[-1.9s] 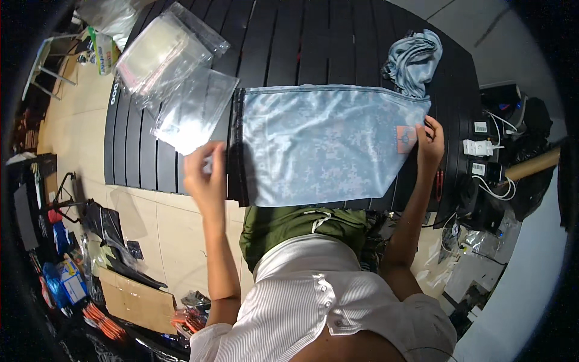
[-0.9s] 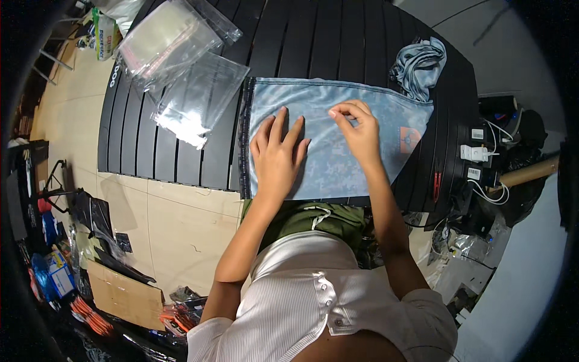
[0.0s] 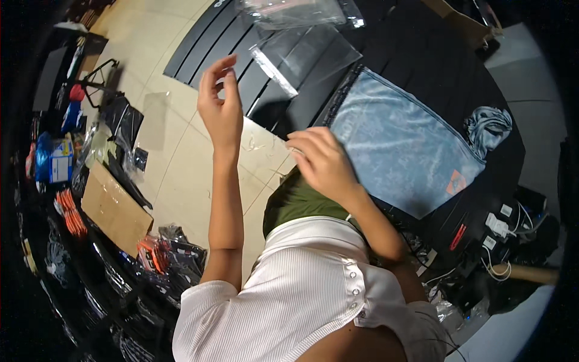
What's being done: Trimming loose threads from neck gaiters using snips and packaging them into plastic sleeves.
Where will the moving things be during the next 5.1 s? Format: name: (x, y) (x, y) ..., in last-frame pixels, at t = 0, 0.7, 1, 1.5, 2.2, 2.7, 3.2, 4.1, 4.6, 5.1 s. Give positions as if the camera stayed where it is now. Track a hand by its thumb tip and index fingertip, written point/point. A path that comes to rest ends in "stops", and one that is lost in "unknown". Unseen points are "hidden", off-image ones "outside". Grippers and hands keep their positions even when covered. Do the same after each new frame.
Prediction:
light blue patterned neck gaiter: (401, 145) (397, 150) (408, 153) (413, 164) (404, 162) (408, 163) (398, 157) (396, 152) (403, 153) (403, 153)
red thread snips: (458, 237) (458, 237) (458, 237) (458, 237) (458, 237) (458, 237) hidden hidden (342, 164) (345, 161)
left hand: (232, 72)/(235, 60) (355, 72)/(344, 67) (350, 67)/(346, 62) (335, 84)/(356, 69) (330, 137)/(338, 127) (326, 118)/(340, 74) (317, 89)/(328, 90) (329, 134)/(329, 113) (336, 146)/(339, 122) (336, 149)/(339, 124)
right hand: (301, 153)/(302, 146) (475, 168)/(475, 169) (489, 189)/(488, 192) (488, 197)/(494, 196) (467, 221)/(468, 212) (469, 216)/(484, 199) (458, 229)/(461, 233) (410, 166)/(423, 165) (338, 164)/(351, 162) (341, 156)/(349, 160)

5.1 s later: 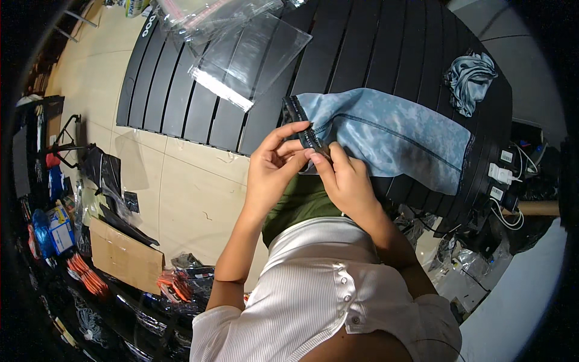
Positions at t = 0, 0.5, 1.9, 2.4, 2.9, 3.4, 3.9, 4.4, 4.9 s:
red thread snips: (324, 154) (341, 151) (330, 157) (341, 151) (325, 151) (354, 171) (347, 171) (336, 160) (344, 164)
right hand: (315, 158)/(326, 158) (325, 153)/(334, 155) (316, 158)/(329, 157) (331, 150)/(340, 159) (315, 157)/(331, 161) (361, 149)/(345, 153) (327, 173)/(340, 168) (321, 161)/(336, 168) (329, 162)/(344, 171)

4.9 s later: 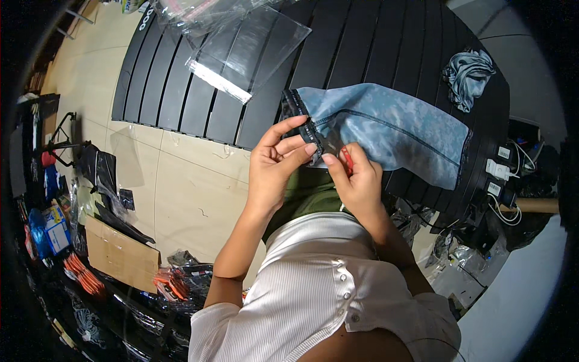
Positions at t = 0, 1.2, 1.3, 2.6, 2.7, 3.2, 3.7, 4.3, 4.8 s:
red thread snips: (345, 156) (257, 202) (264, 187) (343, 149) (344, 149) (338, 154) (336, 153) (338, 161) (354, 159)
left hand: (311, 149)/(301, 119) (286, 131)/(295, 118) (247, 118)/(294, 115) (305, 149)/(293, 116) (307, 151)/(292, 116) (315, 156)/(301, 120) stops
right hand: (329, 155)/(344, 164) (270, 214)/(275, 198) (271, 203)/(277, 182) (338, 160)/(342, 139) (343, 158)/(342, 139) (328, 162)/(337, 156) (331, 160)/(339, 161) (326, 165)/(339, 162) (340, 158)/(347, 157)

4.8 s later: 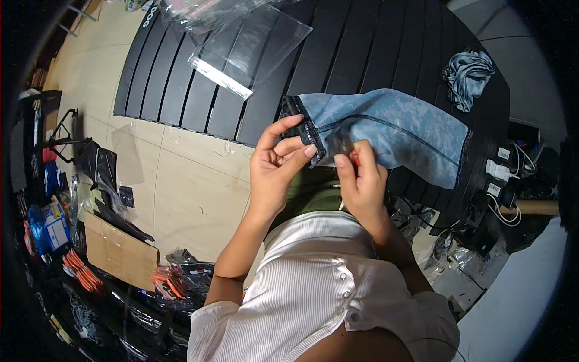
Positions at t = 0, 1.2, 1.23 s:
left hand: (310, 152)/(296, 118) (259, 117)/(257, 88) (258, 116)/(256, 87)
right hand: (339, 154)/(346, 154) (455, 162)/(462, 165) (453, 165)/(459, 169)

